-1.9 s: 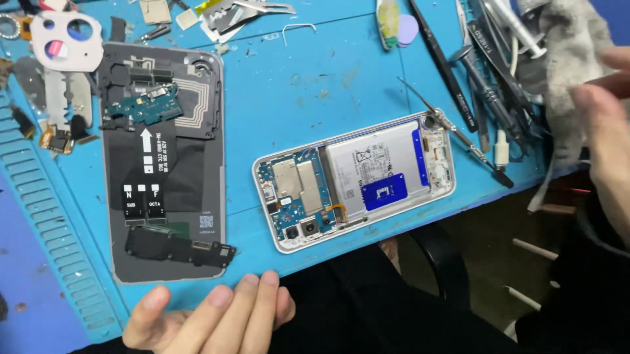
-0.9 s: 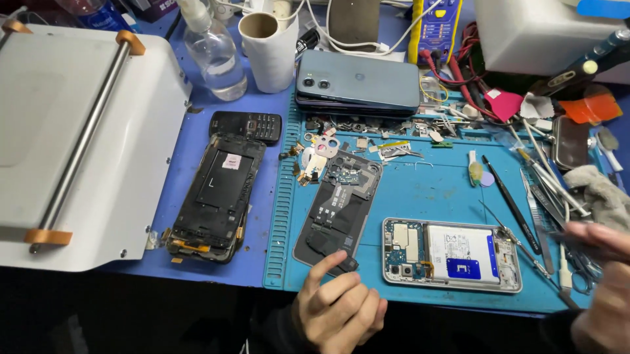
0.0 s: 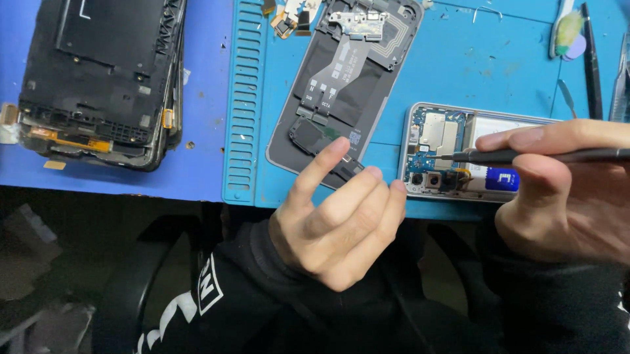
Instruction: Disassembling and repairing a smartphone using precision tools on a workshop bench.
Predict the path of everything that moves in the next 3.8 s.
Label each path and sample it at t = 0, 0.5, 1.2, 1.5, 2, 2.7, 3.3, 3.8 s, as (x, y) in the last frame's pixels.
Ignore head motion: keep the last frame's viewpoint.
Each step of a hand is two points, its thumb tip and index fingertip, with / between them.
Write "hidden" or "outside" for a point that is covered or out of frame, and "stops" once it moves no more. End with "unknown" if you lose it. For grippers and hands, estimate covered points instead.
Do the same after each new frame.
dark precision screwdriver: (541, 156) (533, 148) (540, 162) (517, 164) (510, 160) (487, 121) (477, 120) (477, 120)
left hand: (380, 196)/(397, 190) (379, 191)/(397, 188) (400, 210)/(403, 194) (398, 214)/(402, 198) (395, 213)/(398, 197) (370, 186)/(385, 171) (366, 180)/(386, 171) (365, 176)/(381, 170)
right hand: (531, 156)/(540, 139) (521, 132)/(514, 138) (460, 175)/(616, 145) (455, 165)/(546, 137) (461, 168)/(559, 134) (511, 126)/(574, 90) (528, 110)/(543, 89) (511, 121)/(538, 100)

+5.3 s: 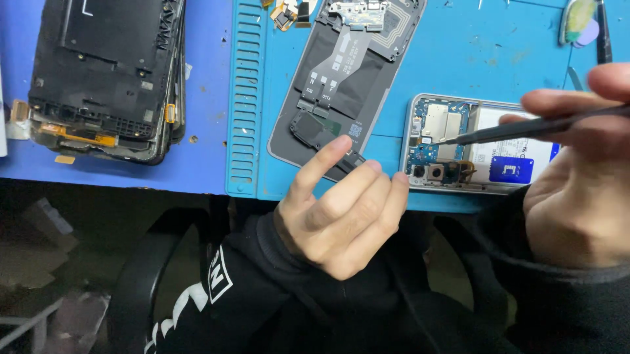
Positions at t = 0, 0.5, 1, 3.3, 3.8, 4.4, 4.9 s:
opened smartphone with exposed battery: (486, 147) (486, 147) (486, 147) (486, 147) (503, 165) (499, 154) (484, 167)
dark precision screwdriver: (522, 129) (582, 182) (615, 211) outside outside outside (628, 133)
left hand: (378, 192)/(399, 182) (395, 175)/(411, 154) (422, 166)/(417, 166) (368, 173)/(400, 144) (449, 248)/(467, 241) (434, 199)/(450, 166) (470, 214)/(451, 127)

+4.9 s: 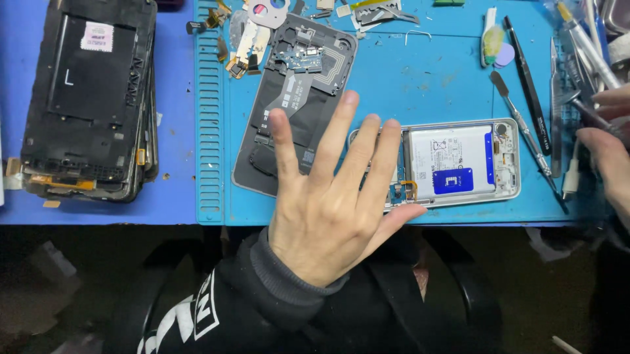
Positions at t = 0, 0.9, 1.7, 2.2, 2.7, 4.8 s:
opened smartphone with exposed battery: (435, 164) (467, 190) (492, 184) (468, 161) (465, 158) (454, 141)
dark precision screwdriver: (597, 118) outside outside outside outside hidden
left hand: (419, 209)/(383, 132) (451, 235)/(416, 128) (451, 234)/(417, 129) (430, 214)/(394, 110) (436, 212)/(393, 110) (428, 205)/(399, 94)
right hand: (582, 137)/(577, 132) (453, 152)/(449, 131) (533, 274)/(537, 280) (560, 268)/(559, 290) (608, 286)/(607, 289) unknown

